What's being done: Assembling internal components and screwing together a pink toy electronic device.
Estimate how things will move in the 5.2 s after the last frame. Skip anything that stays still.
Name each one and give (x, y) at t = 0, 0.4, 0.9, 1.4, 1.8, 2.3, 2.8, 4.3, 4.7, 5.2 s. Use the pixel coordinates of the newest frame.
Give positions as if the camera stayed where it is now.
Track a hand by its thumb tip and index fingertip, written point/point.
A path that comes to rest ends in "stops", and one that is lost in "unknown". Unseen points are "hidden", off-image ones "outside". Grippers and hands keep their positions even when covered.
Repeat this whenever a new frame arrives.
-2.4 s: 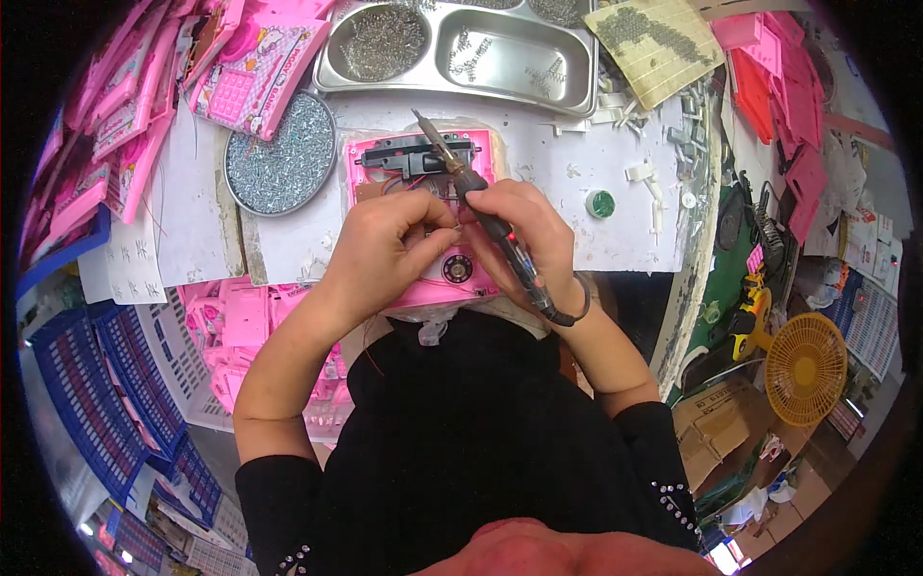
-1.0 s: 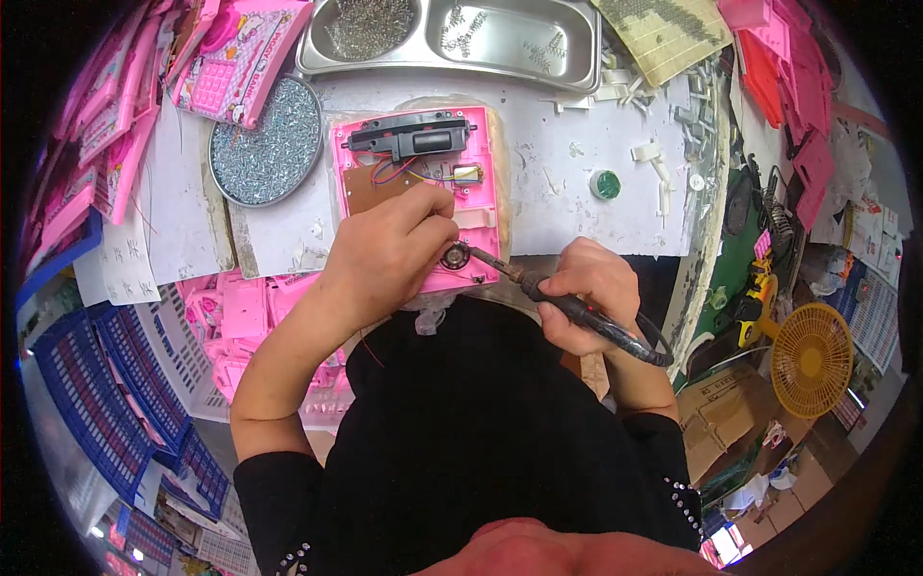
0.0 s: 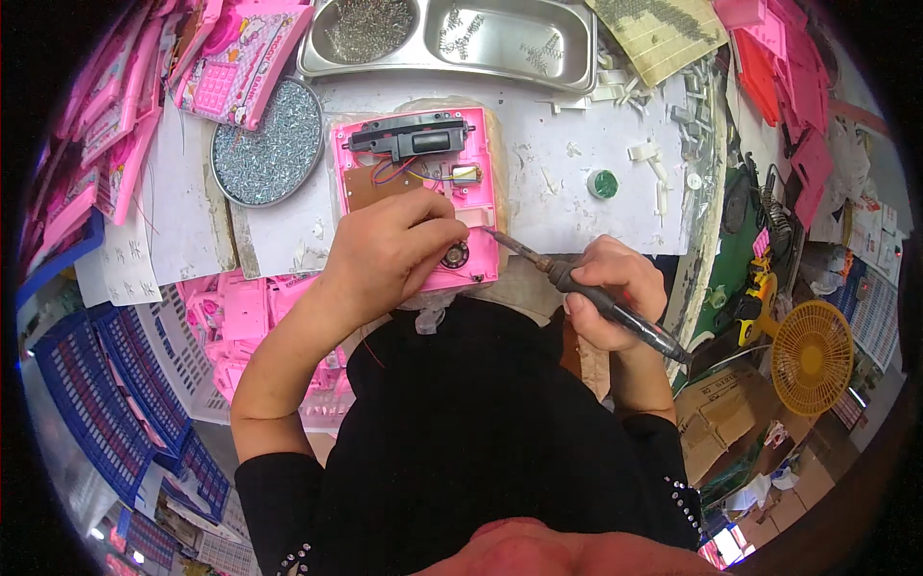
black soldering iron: (591, 294) (579, 300) (567, 303) (590, 298) (783, 309) (780, 264) (783, 251) hidden hidden hidden
pink plastic back cover: hidden hidden hidden hidden hidden hidden hidden outside hidden (406, 19)
left hand: (444, 244)/(458, 231) (445, 244)/(453, 232) (444, 242)/(452, 233) (442, 242)/(450, 233) (439, 240)/(444, 229) (413, 235)/(425, 210) (418, 247)/(439, 225) (432, 203)/(440, 182) (423, 197)/(430, 174) (343, 113)/(368, 47)
right hand: (566, 294)/(579, 276) (554, 300)/(566, 284) (543, 304)/(554, 288) (570, 304)/(581, 278) (781, 300)/(785, 303) (773, 246)/(771, 239) (639, 218)/(649, 193) outside unknown

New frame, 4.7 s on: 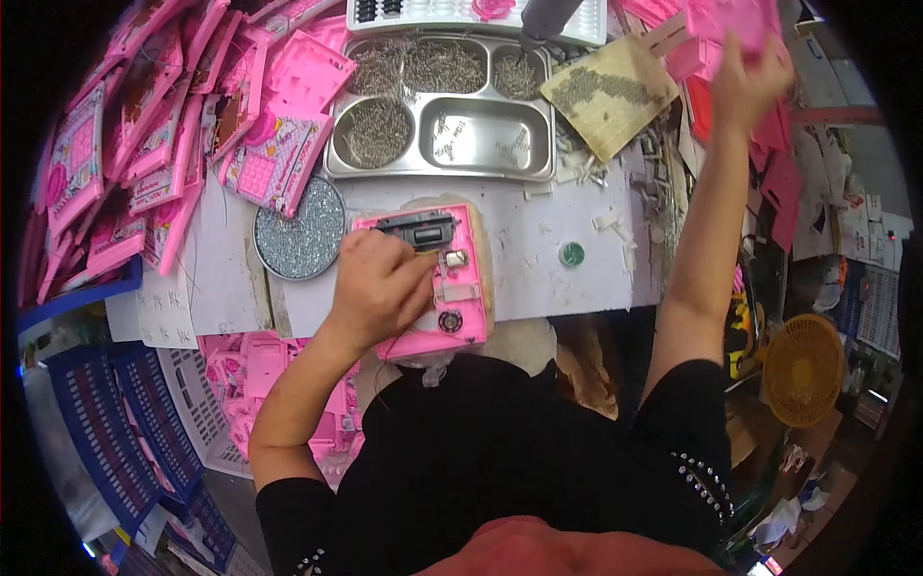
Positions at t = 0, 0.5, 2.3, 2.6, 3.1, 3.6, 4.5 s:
pink plastic back cover: (728, 29) (403, 167) (565, 252) (552, 257) (555, 258) (559, 248) (434, 278)
left hand: (427, 276)/(431, 258) (371, 224)/(383, 172) (436, 307)/(436, 300) (445, 324)/(453, 309) (446, 326)/(454, 314) (432, 334)/(446, 302) (400, 309)/(375, 247)
right hand: (736, 41)/(764, 33) (496, 274)/(495, 225) (620, 303)/(621, 249) (614, 302)/(617, 248) (620, 303)/(624, 247) (622, 294)/(622, 243) (483, 325)/(492, 269)

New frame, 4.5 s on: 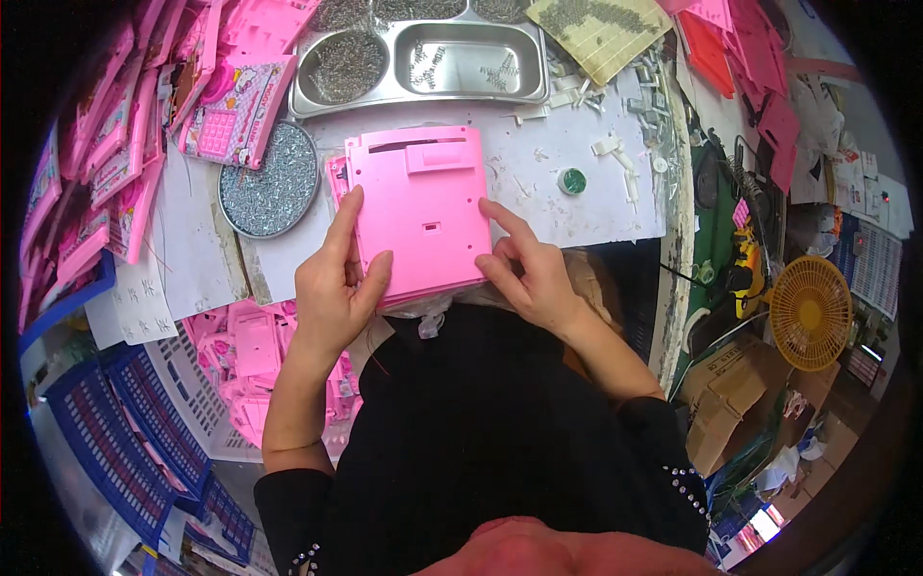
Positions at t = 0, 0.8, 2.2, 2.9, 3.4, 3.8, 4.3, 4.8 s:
pink plastic back cover: (420, 213) (401, 217) stops
left hand: (384, 255)/(350, 189) (361, 274)/(335, 236) (371, 275)/(345, 237) (261, 191)/(253, 190) (264, 206)/(262, 199) (313, 196)/(301, 218) (342, 180)/(322, 195) (299, 188)/(286, 193)
right hand: (479, 263)/(484, 201) (460, 272)/(450, 211) (463, 252)/(459, 196) (301, 169)/(304, 164) (314, 115)/(325, 105) (440, 131)/(440, 121) (451, 130)/(447, 126) (434, 104)/(432, 94)

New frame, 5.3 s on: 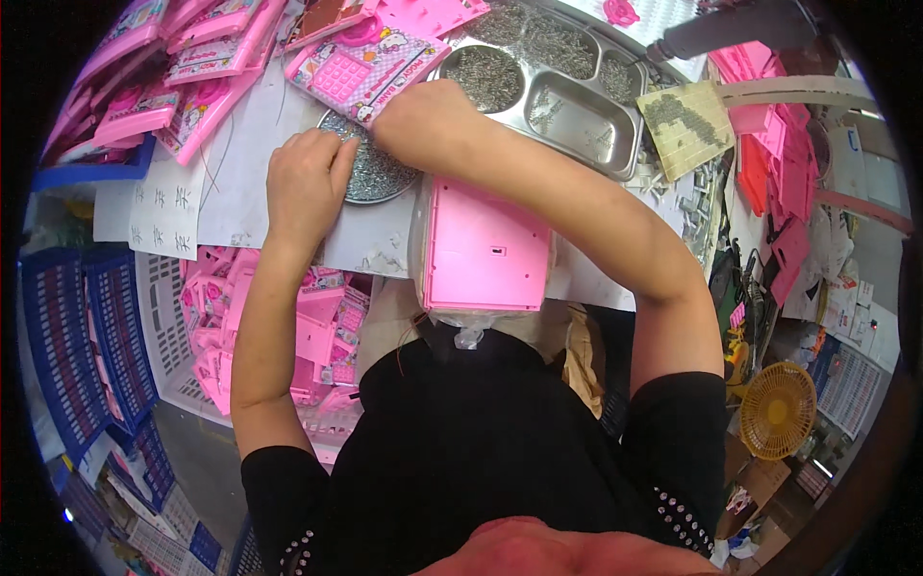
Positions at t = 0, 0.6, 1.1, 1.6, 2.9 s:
dark gray electric screwdriver: (731, 30) hidden hidden hidden (716, 106)
left hand: (354, 147)/(336, 155) (492, 263)/(485, 259) (508, 274)/(515, 267) (502, 290)/(519, 271) (366, 147)/(349, 150)
right hand: (396, 137)/(406, 136) (550, 232)/(555, 222) (551, 254)/(542, 236) (568, 239)/(555, 212) (613, 129)/(611, 70)

